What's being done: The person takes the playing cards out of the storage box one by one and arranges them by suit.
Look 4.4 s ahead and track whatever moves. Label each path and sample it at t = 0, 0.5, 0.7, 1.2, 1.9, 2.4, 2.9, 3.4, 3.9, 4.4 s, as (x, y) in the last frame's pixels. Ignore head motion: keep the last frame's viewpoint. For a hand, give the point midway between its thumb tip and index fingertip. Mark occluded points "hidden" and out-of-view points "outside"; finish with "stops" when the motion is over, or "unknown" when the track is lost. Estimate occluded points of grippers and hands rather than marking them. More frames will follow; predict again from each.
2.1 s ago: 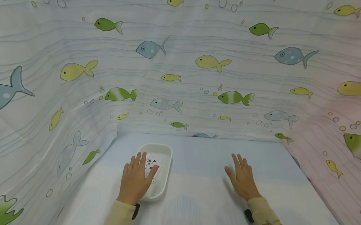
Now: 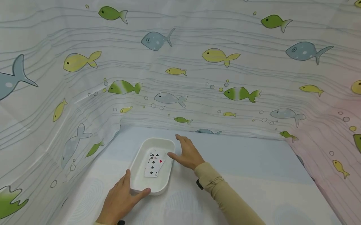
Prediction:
three of spades playing card: (152, 167) (152, 167) (152, 167) (152, 167) (152, 167) (152, 167) (152, 165) (153, 161) (158, 155) (174, 154)
right hand: (169, 145) (157, 148) (154, 154) (148, 164) (148, 166) (148, 165) (148, 163) (149, 161) (155, 155) (170, 154)

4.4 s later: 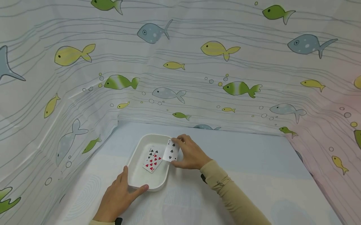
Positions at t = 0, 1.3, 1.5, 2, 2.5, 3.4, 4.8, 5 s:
three of spades playing card: (171, 151) (188, 166) stops
right hand: (168, 151) (185, 166) (185, 166) (182, 151) (173, 144) (151, 147) (147, 163) (148, 163)

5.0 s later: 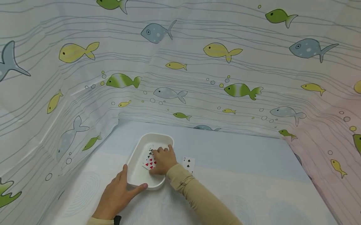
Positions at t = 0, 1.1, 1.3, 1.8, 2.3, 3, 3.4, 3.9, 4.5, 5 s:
ten of hearts playing card: (151, 162) (152, 162) (152, 161) (152, 158) (157, 155) (173, 155) (187, 159) (201, 164) (205, 169) (205, 169)
right hand: (148, 162) (148, 159) (148, 159) (148, 156) (152, 154) (166, 154) (179, 159) (194, 164) (199, 169) (198, 170)

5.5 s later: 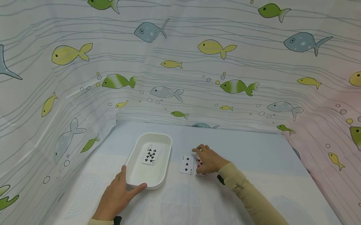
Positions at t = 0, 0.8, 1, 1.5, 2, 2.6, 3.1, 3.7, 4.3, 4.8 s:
right hand: (192, 160) (170, 142) (167, 141) (159, 139) (154, 140) (145, 148) (146, 156) stops

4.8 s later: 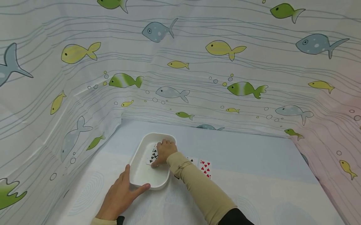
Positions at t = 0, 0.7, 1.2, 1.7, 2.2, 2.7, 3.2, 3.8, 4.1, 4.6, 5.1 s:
nine of clubs playing card: (155, 156) (154, 155) (153, 153) (153, 152) (157, 151) (167, 151) (181, 154) (202, 155) (210, 156) (219, 160) (222, 168)
right hand: (152, 157) (150, 156) (149, 153) (150, 152) (152, 151) (162, 151) (177, 153) (198, 156) (206, 157) (215, 161) (218, 168)

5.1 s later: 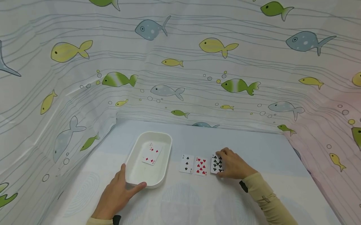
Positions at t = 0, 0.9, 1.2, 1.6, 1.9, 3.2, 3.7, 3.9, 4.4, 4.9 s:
right hand: (213, 165) (213, 169) (212, 167) (204, 158) (197, 152) (158, 133) (146, 143) (145, 146) (146, 154) (147, 156)

